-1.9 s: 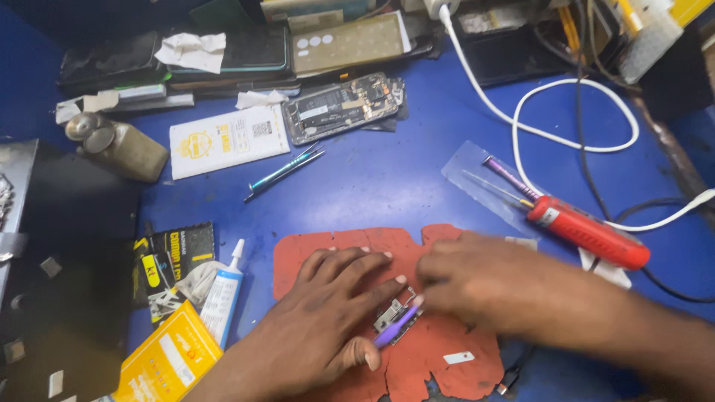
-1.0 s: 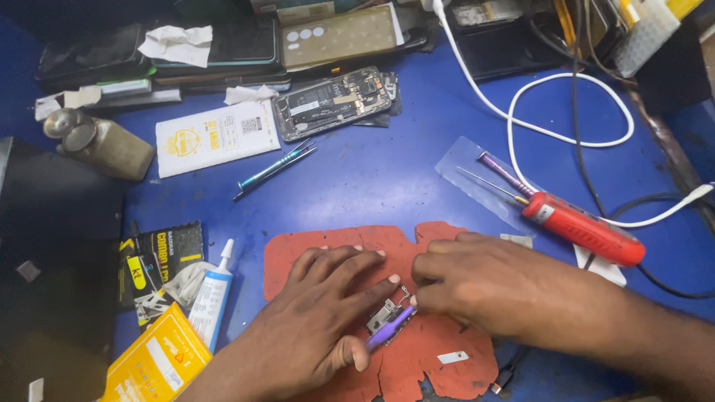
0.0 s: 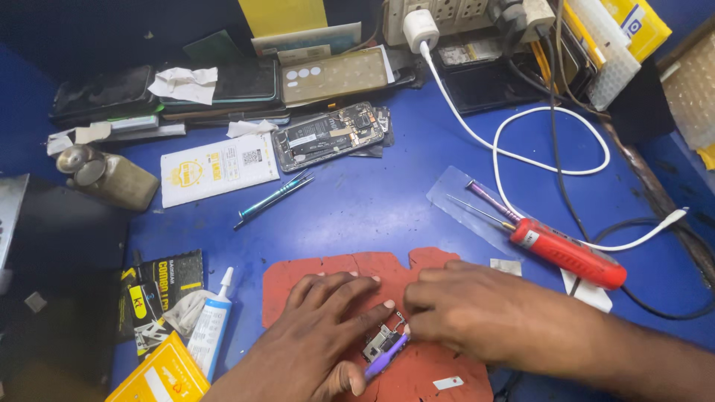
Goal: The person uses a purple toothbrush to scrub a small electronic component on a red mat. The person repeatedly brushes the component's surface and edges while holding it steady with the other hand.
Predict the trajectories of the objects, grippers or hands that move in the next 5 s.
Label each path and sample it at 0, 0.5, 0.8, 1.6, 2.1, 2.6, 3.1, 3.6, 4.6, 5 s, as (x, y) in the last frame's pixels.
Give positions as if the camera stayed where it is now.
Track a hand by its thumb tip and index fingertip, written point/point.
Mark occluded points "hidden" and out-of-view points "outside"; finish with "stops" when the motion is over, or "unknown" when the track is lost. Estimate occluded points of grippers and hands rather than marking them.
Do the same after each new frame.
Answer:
purple toothbrush: (393, 351) (409, 325) (413, 322) (387, 353) (404, 323) (397, 342) (396, 336) (405, 327) (413, 318) (403, 331)
left hand: (374, 380)/(384, 308) (369, 374)/(382, 309) (367, 372)/(381, 309) (363, 369)/(378, 304) (366, 376)/(380, 306) (367, 375)/(380, 307) (370, 377)/(379, 306) (373, 379)/(382, 308) (374, 387)/(381, 306) (375, 385)/(382, 307)

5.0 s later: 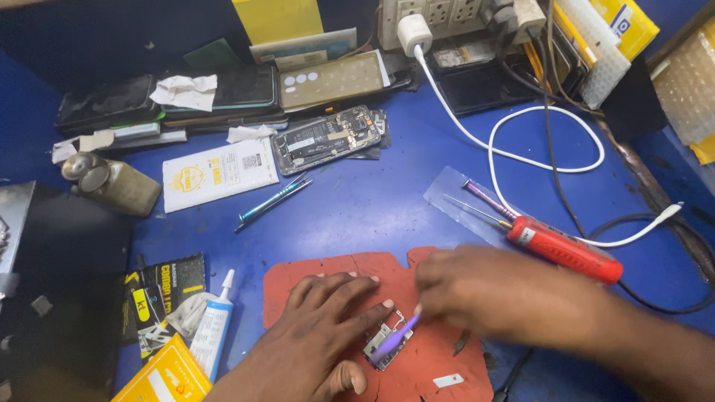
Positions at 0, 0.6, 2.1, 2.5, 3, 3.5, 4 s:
purple toothbrush: (403, 331) (407, 326) (410, 319) (399, 342) (412, 322) (390, 351) (407, 330)
right hand: (456, 328)/(437, 320) (446, 332)/(428, 325) (446, 332)/(425, 323) (449, 331)/(432, 325) (446, 333)/(429, 323) (447, 338)/(420, 328) (443, 336)/(425, 329)

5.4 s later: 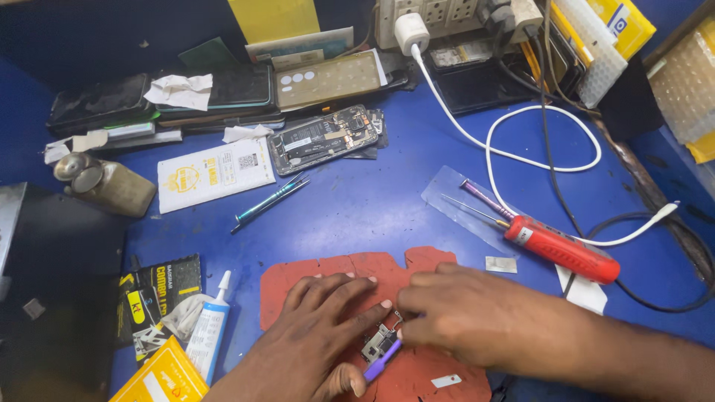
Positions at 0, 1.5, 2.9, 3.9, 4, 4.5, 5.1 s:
purple toothbrush: (389, 354) (395, 339) (411, 333) (414, 314) (395, 339) (413, 313) (413, 316)
left hand: (373, 382)/(382, 308) (381, 397)/(390, 307) (377, 394)/(380, 310) outside/(388, 308) stops
right hand: (446, 340)/(421, 332) (449, 323)/(431, 316) (454, 324)/(431, 321) (449, 320)/(437, 316) (447, 321)/(430, 317) (451, 317)/(432, 314) (456, 324)/(438, 315)

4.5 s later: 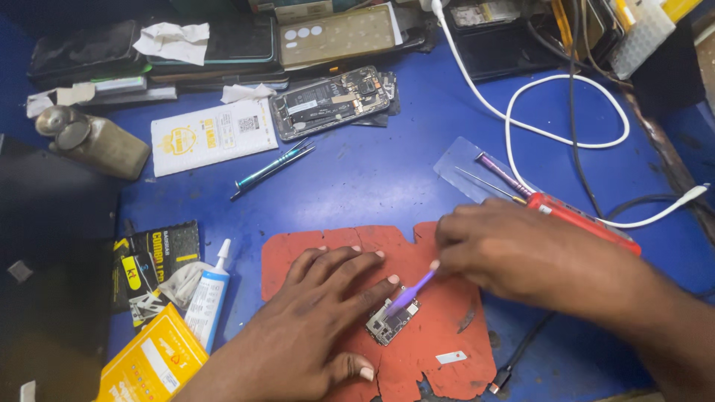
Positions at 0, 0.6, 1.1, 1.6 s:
purple toothbrush: (417, 289) (416, 292) (395, 321) (417, 290)

